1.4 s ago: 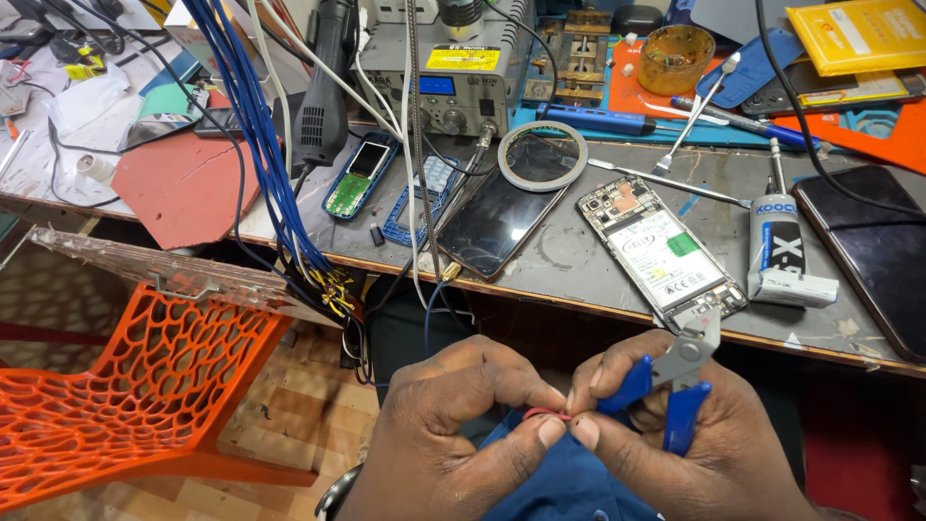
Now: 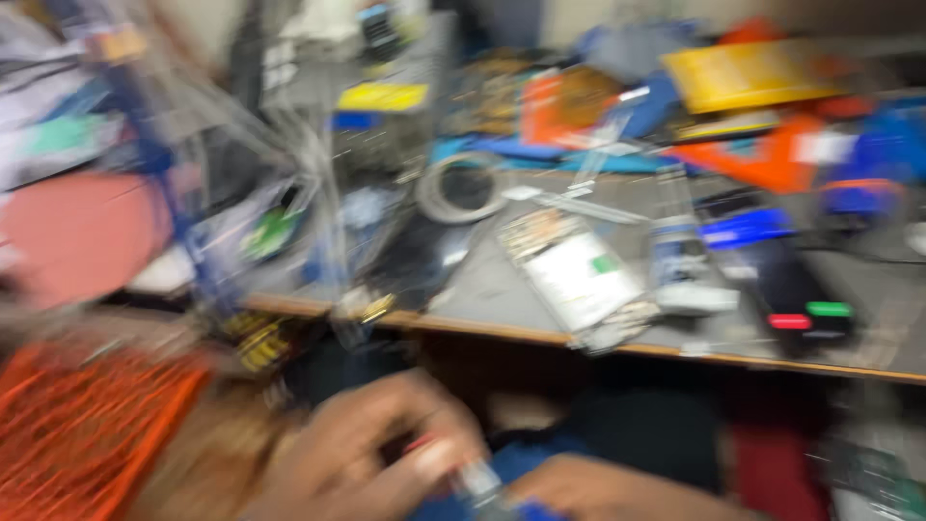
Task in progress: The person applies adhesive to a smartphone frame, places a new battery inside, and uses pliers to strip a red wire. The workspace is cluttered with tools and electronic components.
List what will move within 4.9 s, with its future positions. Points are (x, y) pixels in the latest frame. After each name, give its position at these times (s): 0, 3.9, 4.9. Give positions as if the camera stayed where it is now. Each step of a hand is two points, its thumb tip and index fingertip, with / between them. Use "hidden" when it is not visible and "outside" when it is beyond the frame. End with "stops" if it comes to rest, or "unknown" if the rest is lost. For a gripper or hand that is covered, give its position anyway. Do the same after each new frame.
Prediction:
short red wire: (422, 443) (478, 396) (472, 391)
left hand: (447, 451)/(453, 452) (487, 415)/(485, 337) (475, 407)/(473, 354)

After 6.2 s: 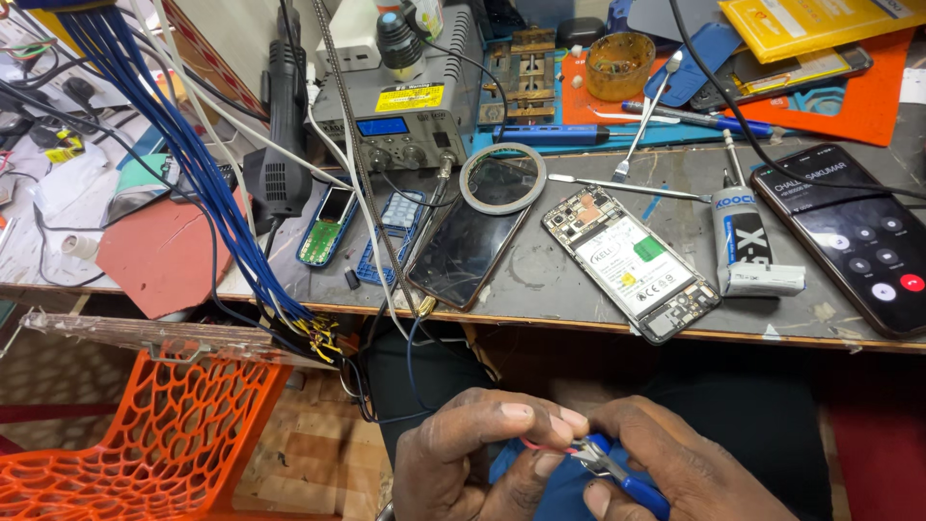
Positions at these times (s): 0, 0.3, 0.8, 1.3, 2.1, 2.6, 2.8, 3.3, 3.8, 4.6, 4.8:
blue-handled cutting pliers: (613, 470) (613, 473) (607, 473) (608, 471) (607, 469) (608, 467) (609, 465) (610, 462) (605, 450) (607, 435) (607, 438)
short red wire: (541, 447) (539, 450) (530, 455) (526, 457) (522, 459) (522, 463) (524, 463) (526, 461) (531, 448) (554, 383) (565, 379)
left hand: (555, 452)/(524, 405) (556, 452)/(524, 410) (547, 450)/(503, 416) (541, 454)/(480, 413) (534, 453)/(470, 410) (533, 453)/(455, 407) (534, 453)/(455, 404) (537, 454)/(458, 404) (547, 448)/(475, 398) (573, 427)/(529, 402) (569, 419)/(553, 403)
right hand: (588, 477)/(581, 426) (585, 474)/(583, 428) (581, 475)/(584, 432) (588, 479)/(590, 429) (602, 484)/(598, 437) (617, 485)/(601, 429) (615, 479)/(609, 434) (602, 468)/(630, 456) (590, 462)/(624, 455) (586, 464)/(585, 449) (587, 474)/(574, 466)

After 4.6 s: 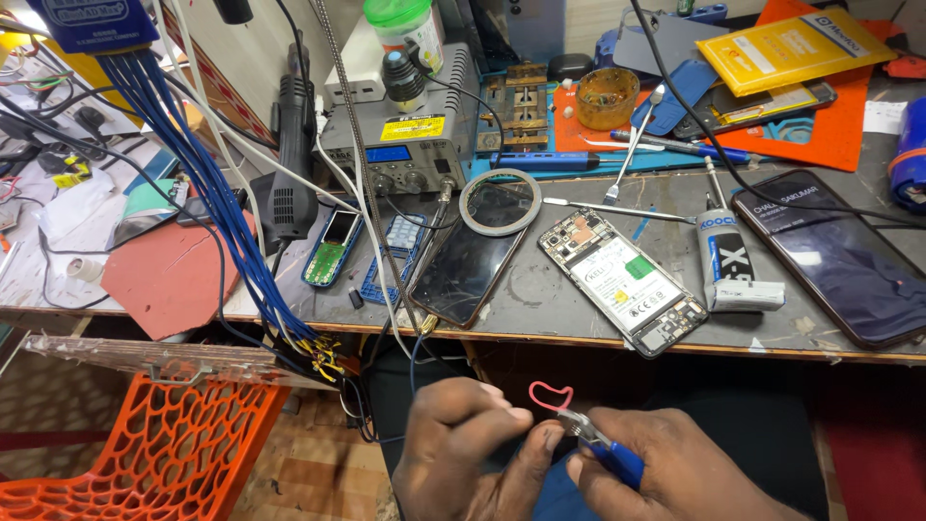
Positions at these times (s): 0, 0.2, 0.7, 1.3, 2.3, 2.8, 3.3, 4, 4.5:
blue-handled cutting pliers: (599, 443) (599, 445) (593, 446) (623, 443) (627, 437) (635, 441) (632, 445) (663, 440) (677, 448)
short red wire: (547, 394) (557, 387) (536, 392) (553, 429) (564, 419) (572, 390) (600, 402) (581, 396) (590, 405)
left hand: (564, 429)/(522, 405) (560, 423)/(544, 407) (551, 421)/(523, 380) (578, 435)/(571, 417) (582, 427)/(571, 404) (589, 427)/(558, 412) (591, 420)/(580, 404) (561, 405)/(557, 393) (591, 429)/(589, 425)
right hand: (579, 471)/(578, 457) (580, 480)/(568, 474) (577, 475)/(591, 481) (630, 469)/(639, 448) (633, 462)/(659, 456) (616, 463)/(652, 480) (614, 475)/(636, 488) (620, 468)/(644, 468) (604, 445)/(607, 416)

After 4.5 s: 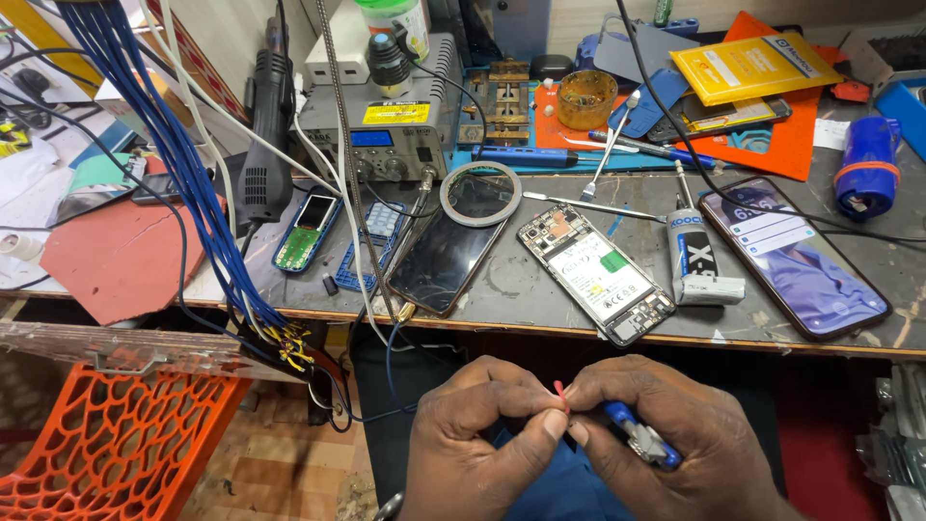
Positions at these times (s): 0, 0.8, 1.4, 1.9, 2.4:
blue-handled cutting pliers: (641, 434) (644, 426) (634, 438) (653, 405) (662, 408)
short red wire: (560, 394) (571, 397) (572, 394) (578, 407) (586, 422)
left hand: (560, 416)/(558, 413) (563, 428)/(567, 416) (568, 431)/(569, 415) (574, 443)/(569, 430) (577, 448)/(572, 436)
right hand: (572, 432)/(576, 404) (586, 429)/(587, 406) (584, 432)/(586, 408) (601, 430)/(599, 422) (600, 438)/(600, 423)

